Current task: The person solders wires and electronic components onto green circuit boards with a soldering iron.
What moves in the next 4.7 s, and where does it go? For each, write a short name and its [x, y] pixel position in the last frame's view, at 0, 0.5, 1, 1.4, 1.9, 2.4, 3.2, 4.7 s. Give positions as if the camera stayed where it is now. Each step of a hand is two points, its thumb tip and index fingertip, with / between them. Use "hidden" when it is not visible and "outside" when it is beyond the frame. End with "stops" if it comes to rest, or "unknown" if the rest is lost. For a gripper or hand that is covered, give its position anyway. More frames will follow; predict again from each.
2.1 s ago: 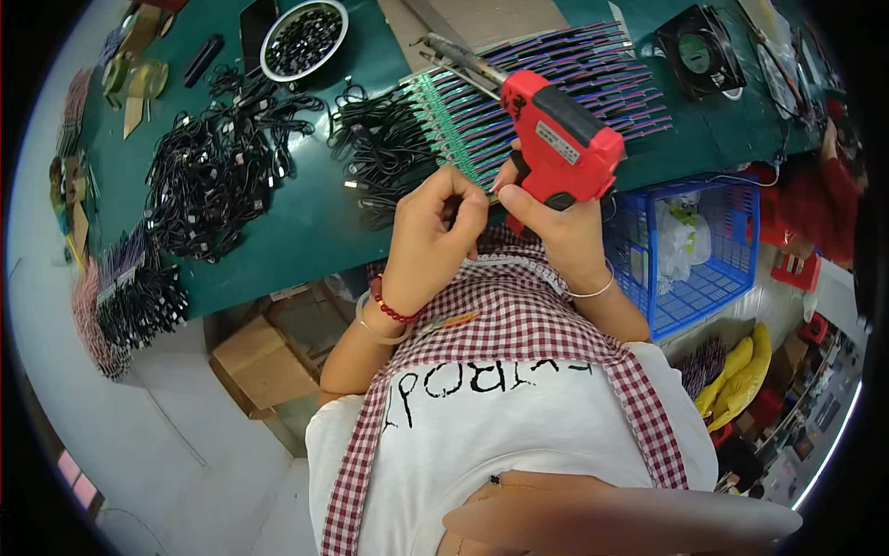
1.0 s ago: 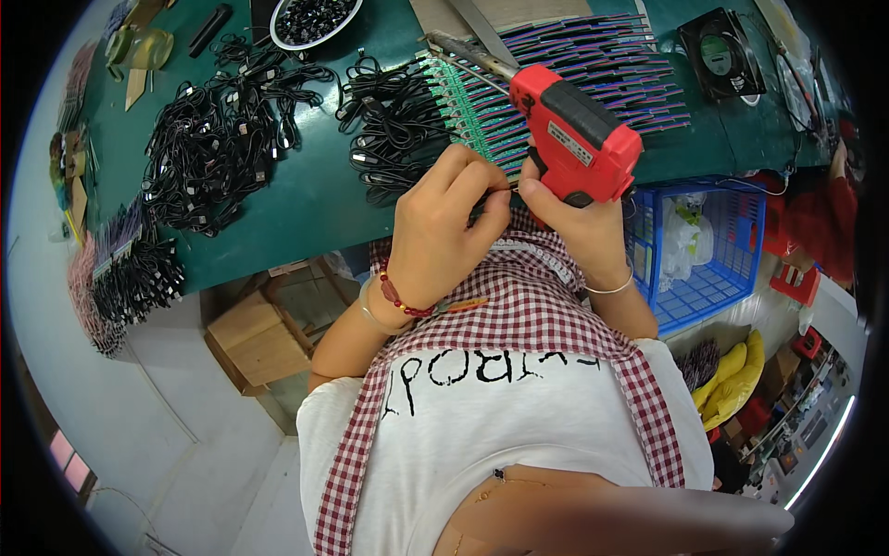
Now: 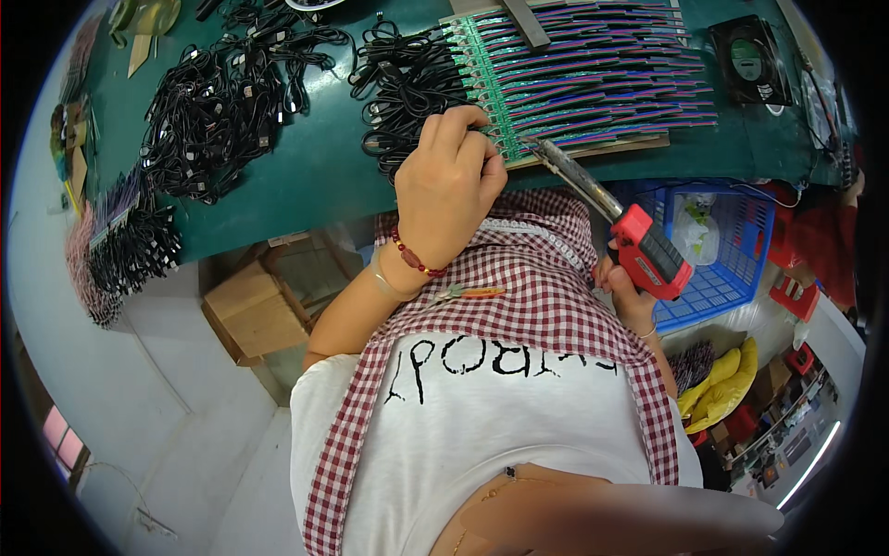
red soldering gun: [647, 250] [634, 262] [633, 267] [639, 267] [631, 258] [631, 259] [690, 246] [794, 224]
left hand: [486, 156]/[485, 156] [488, 154]/[484, 153] [488, 155]/[483, 154] [488, 154]/[482, 152] [487, 154]/[483, 153] [489, 153]/[483, 151] [500, 148]/[493, 140] [456, 150]/[458, 126]
right hand: [607, 271]/[610, 248] [593, 277]/[598, 271] [592, 284]/[596, 277] [597, 283]/[600, 274] [592, 277]/[594, 270] [593, 274]/[594, 267] [658, 258]/[658, 221] [774, 201]/[780, 189]

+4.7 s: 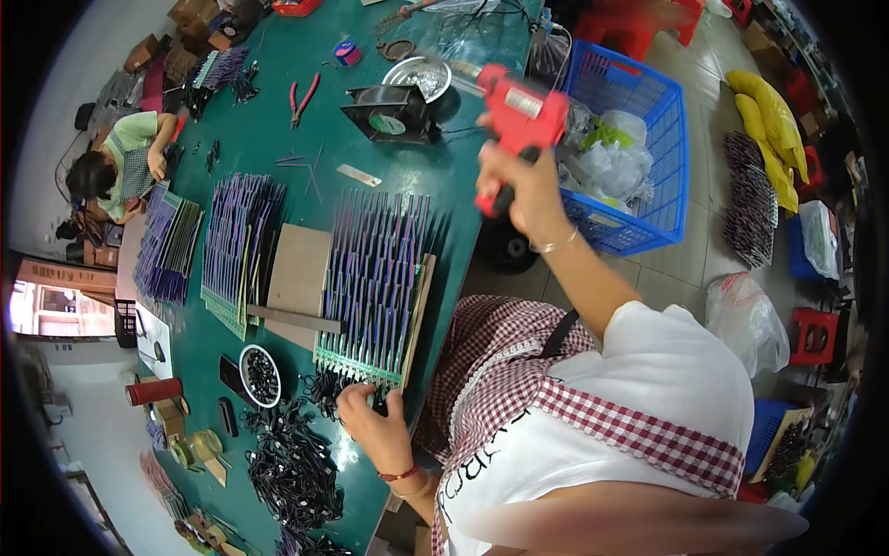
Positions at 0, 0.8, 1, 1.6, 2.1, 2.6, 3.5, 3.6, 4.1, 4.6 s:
red soldering gun: [520, 111] [346, 282] [342, 285] [344, 281] [341, 272] [342, 273] [333, 285] [338, 288] [341, 245] [349, 236]
green circuit board panel with purple wires and black cables: [361, 367] [365, 362] [366, 361] [374, 356] [377, 343] [385, 333] [291, 485] [279, 537] [308, 552] outside
long gray metal strip: [293, 318] [293, 318] [292, 324] [293, 322] [294, 323] [294, 323] [292, 340] stops
left hand: [385, 397]/[368, 391] [324, 348]/[327, 363] [326, 350]/[330, 366] [330, 343]/[334, 357] [351, 346]/[340, 343] [360, 342]/[341, 349] [260, 501]/[243, 489] [260, 553]/[247, 548] outside [266, 420]/[256, 416]
right hand: [486, 152]/[484, 128] [353, 323]/[337, 306] [350, 326]/[330, 308] [355, 322]/[338, 309] [357, 309]/[338, 296] [354, 306]/[337, 293] [358, 301]/[332, 299] [359, 303]/[334, 300] [364, 272]/[334, 264] [370, 263]/[341, 251]

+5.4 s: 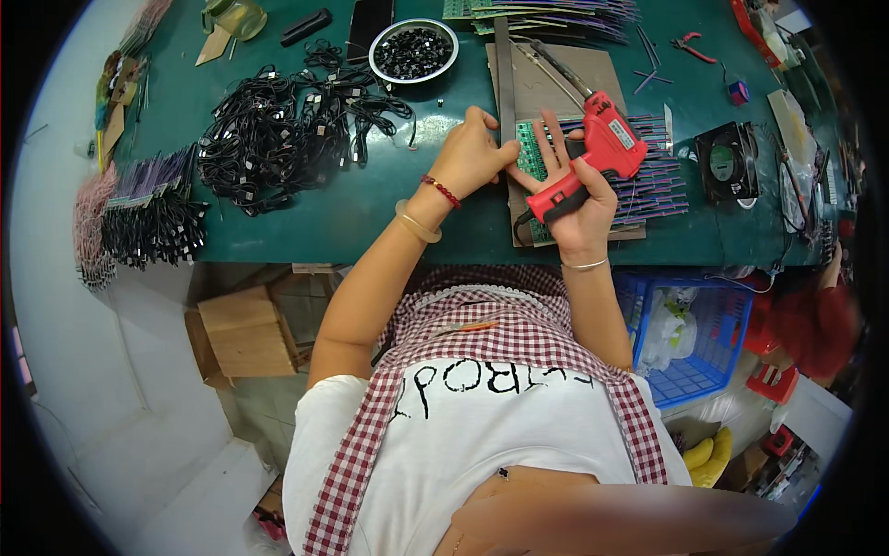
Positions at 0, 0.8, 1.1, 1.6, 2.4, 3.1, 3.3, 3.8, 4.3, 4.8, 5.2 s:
red soldering gun: [608, 139] [624, 133] [625, 135] [647, 154] [696, 179] [704, 168] [694, 179] [694, 197] [674, 199] [603, 180] [598, 186]
long gray metal strip: [506, 83] [523, 85] stops
handful of small black components: hidden hidden hidden hidden hidden hidden [407, 61] [435, 95] [437, 100] stops
left hand: [517, 142]/[491, 129] [528, 174]/[499, 133] [524, 162]/[490, 119] [522, 164]/[492, 116] [431, 61]/[428, 42] [407, 46]/[407, 44] [419, 69]/[420, 65] [448, 107]/[444, 105] [446, 106]/[450, 101] [539, 206]/[539, 198] [540, 222]/[541, 213]
right hand: [579, 164]/[577, 130] [599, 150]/[593, 122] [601, 152]/[593, 123] [613, 175]/[613, 144] [678, 193]/[659, 172] [687, 182]/[675, 163] [677, 194]/[665, 175] [669, 211]/[658, 189] [645, 220]/[638, 198] [559, 214]/[567, 187] [556, 219]/[563, 207]

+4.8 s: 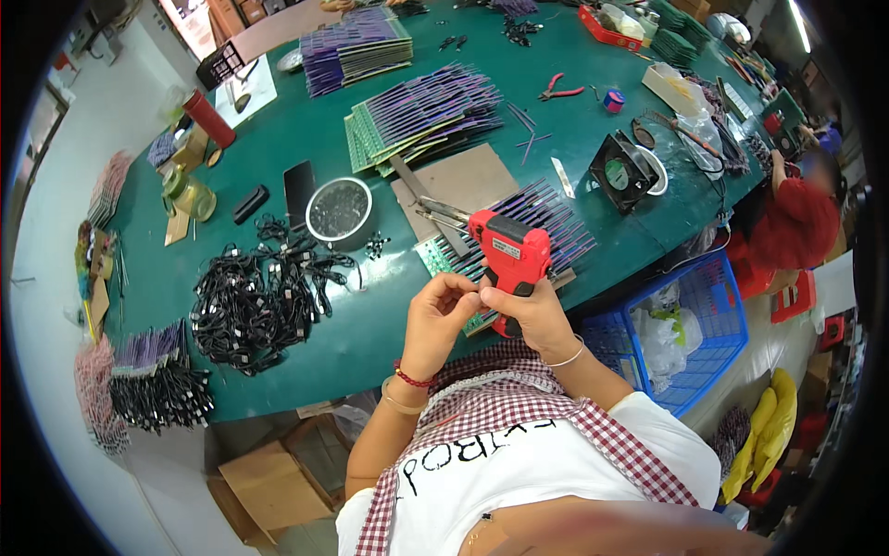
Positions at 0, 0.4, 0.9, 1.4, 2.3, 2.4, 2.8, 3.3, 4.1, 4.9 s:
red soldering gun: [511, 252] [511, 258] [492, 263] [545, 261] [533, 271] [531, 273] [539, 276] [535, 274] [544, 278] [546, 272]
left hand: [473, 295]/[471, 289] [481, 307]/[479, 300] [465, 307]/[462, 309] [419, 257]/[418, 265] [423, 258]/[420, 267] unknown
right hand: [487, 294]/[488, 271] [490, 299]/[492, 287] [481, 301]/[481, 288] [531, 288]/[528, 291] [516, 300]/[518, 295] [516, 301]/[519, 302] [521, 305]/[522, 298] [517, 303]/[523, 314] [524, 309]/[523, 298] [525, 304]/[524, 287]

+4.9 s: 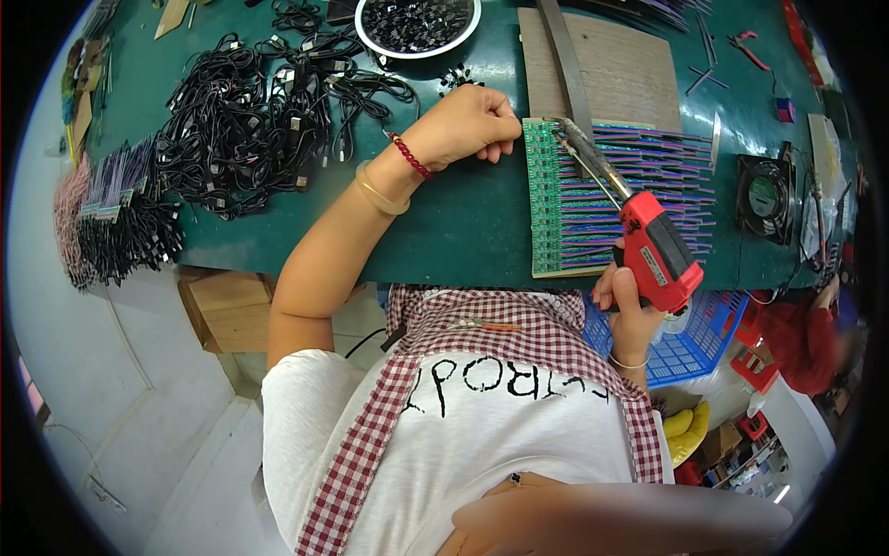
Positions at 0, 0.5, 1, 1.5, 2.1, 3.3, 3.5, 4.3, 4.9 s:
red soldering gun: [657, 250] [665, 255] [697, 264] [658, 231] [629, 242] [639, 245] [638, 247] [644, 252] [650, 257]
left hand: [518, 130]/[508, 137] [506, 117]/[497, 123] [485, 74]/[473, 73] [550, 232]/[551, 224] [557, 254]/[556, 251] [518, 139]/[503, 144] unknown
right hand: [615, 269]/[621, 241] [624, 271]/[630, 242] [661, 273]/[658, 244] [603, 259]/[620, 217] [575, 260]/[580, 253] [598, 267]/[607, 254] [597, 268]/[606, 258] [603, 270]/[611, 256] [606, 273]/[615, 249]

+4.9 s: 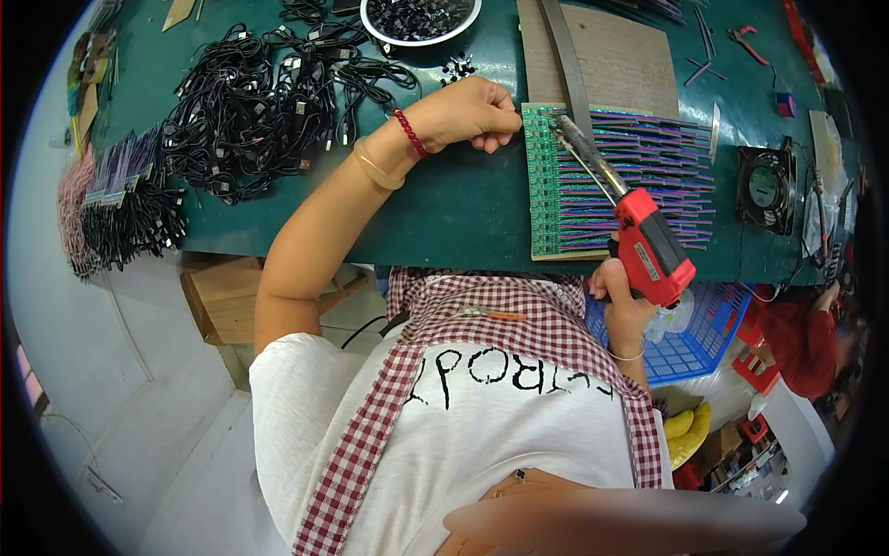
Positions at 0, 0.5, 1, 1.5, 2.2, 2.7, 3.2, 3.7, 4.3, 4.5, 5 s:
red soldering gun: [651, 246] [661, 247] [683, 248] [662, 235] [653, 229] [643, 252] [634, 246] [634, 245] [651, 256] [652, 255] [672, 261]
left hand: [517, 126]/[504, 130] [506, 114]/[494, 117] [471, 69]/[458, 68] [558, 219]/[552, 214] [536, 183]/[532, 188] [521, 132]/[509, 141] [520, 133]/[505, 140] [520, 133]/[506, 139] [519, 133]/[506, 139] [520, 133]/[507, 139] [474, 57]/[458, 55]
right hand: [607, 261]/[615, 238] [617, 260]/[625, 234] [640, 259]/[646, 229] [602, 254]/[627, 213] [602, 242]/[608, 221] [610, 267]/[603, 282] [600, 266]/[598, 273] [603, 263]/[597, 275] [613, 270]/[619, 240] [613, 270]/[619, 240] [637, 273]/[638, 240]

